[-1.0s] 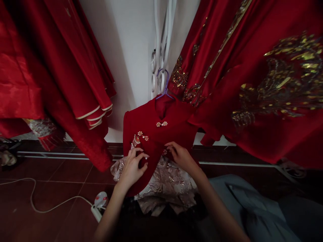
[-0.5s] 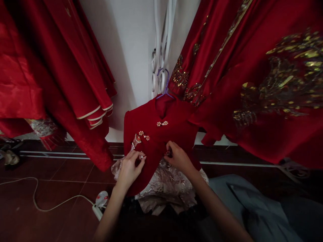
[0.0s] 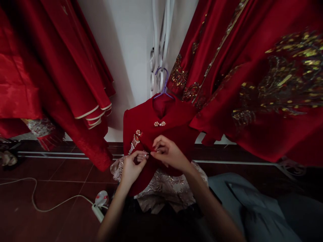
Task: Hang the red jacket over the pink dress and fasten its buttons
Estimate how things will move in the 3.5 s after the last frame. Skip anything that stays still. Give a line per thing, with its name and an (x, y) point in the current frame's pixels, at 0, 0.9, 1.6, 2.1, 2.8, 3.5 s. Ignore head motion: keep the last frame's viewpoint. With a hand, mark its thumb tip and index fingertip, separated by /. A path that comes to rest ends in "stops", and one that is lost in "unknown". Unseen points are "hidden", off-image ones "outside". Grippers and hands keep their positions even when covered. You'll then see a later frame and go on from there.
right hand: (152, 156)/(154, 148) (150, 155)/(147, 154) (152, 156)/(149, 154) (149, 156)/(147, 155) (149, 155)/(146, 154) (148, 155)/(146, 152)

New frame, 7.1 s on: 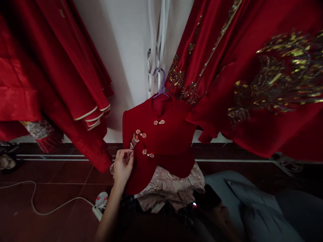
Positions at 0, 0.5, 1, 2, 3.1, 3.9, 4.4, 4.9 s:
left hand: (132, 154)/(132, 152) (132, 154)/(132, 152) (137, 155)/(137, 152) (147, 160)/(149, 158) (147, 159)/(147, 158) (153, 160)/(150, 162) (142, 134)/(144, 136) (142, 134)/(143, 135)

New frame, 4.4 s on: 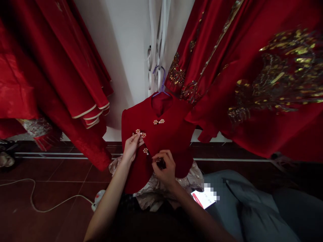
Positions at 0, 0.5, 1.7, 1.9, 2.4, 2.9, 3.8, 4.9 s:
red jacket with flower buttons: (157, 138) (157, 138) (161, 140) (162, 140) (165, 135) (127, 146) (128, 165) (128, 165)
pink brocade dress: (160, 190) (160, 190) (160, 190) (160, 190) (160, 190) (160, 190) (165, 158) (173, 162)
left hand: (141, 133)/(143, 135) (141, 133)/(142, 134) (163, 124)/(162, 122) (163, 125)/(163, 125) (136, 114)/(138, 103) (123, 115)/(123, 116) (133, 114)/(133, 107) (159, 125)/(159, 126)
right hand: (156, 161)/(154, 159) (155, 162)/(152, 160) (161, 164)/(166, 157) (162, 157)/(166, 152) (160, 111)/(174, 110) (174, 116)/(184, 102) (193, 109)/(190, 110) (190, 125)/(187, 124)

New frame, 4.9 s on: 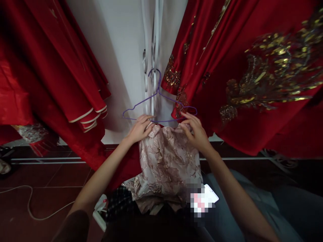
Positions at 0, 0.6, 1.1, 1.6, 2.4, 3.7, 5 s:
red jacket with flower buttons: (127, 167) (127, 167) (127, 167) (127, 167) (127, 167) (115, 152) (126, 139)
left hand: (154, 126)/(154, 128) (153, 136)/(154, 136) (155, 137)/(156, 136) (140, 130)/(141, 131) (119, 124)/(122, 125) (116, 112)/(116, 117) (135, 109)/(134, 114)
right hand: (183, 125)/(181, 125) (211, 113)/(210, 114) (202, 109)/(201, 109) (185, 102)/(184, 106) (189, 98)/(190, 101) (183, 107)/(183, 109) unknown

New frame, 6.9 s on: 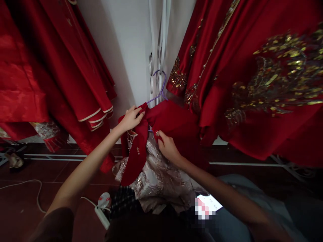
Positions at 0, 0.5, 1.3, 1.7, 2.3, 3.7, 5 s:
red jacket with flower buttons: (166, 125) (165, 123) (159, 129) (160, 132) (159, 137) stops
left hand: (144, 113)/(143, 116) (143, 117)/(142, 115) (158, 130)/(159, 128) (156, 132)/(153, 129) (158, 132)/(159, 131) (154, 137)/(154, 128) (146, 141)/(150, 144)
right hand: (161, 138)/(156, 137) (175, 131)/(170, 127) (162, 128)/(161, 128) (162, 133)/(162, 129) (161, 130)/(160, 127) (158, 137)/(166, 121) (148, 148)/(144, 139)

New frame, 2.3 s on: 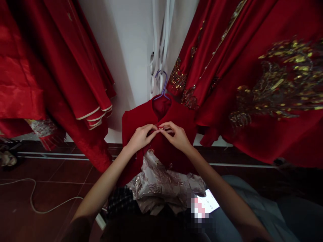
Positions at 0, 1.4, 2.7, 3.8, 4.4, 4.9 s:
left hand: (158, 133)/(159, 131) (155, 138)/(154, 128) (146, 141)/(149, 145) (139, 136)/(136, 134) (141, 138)/(140, 135) (141, 139)/(141, 135)
right hand: (162, 131)/(160, 127) (158, 137)/(166, 122) (148, 149)/(144, 139) (148, 141)/(150, 137) (144, 136)/(143, 131) (144, 136)/(142, 132)

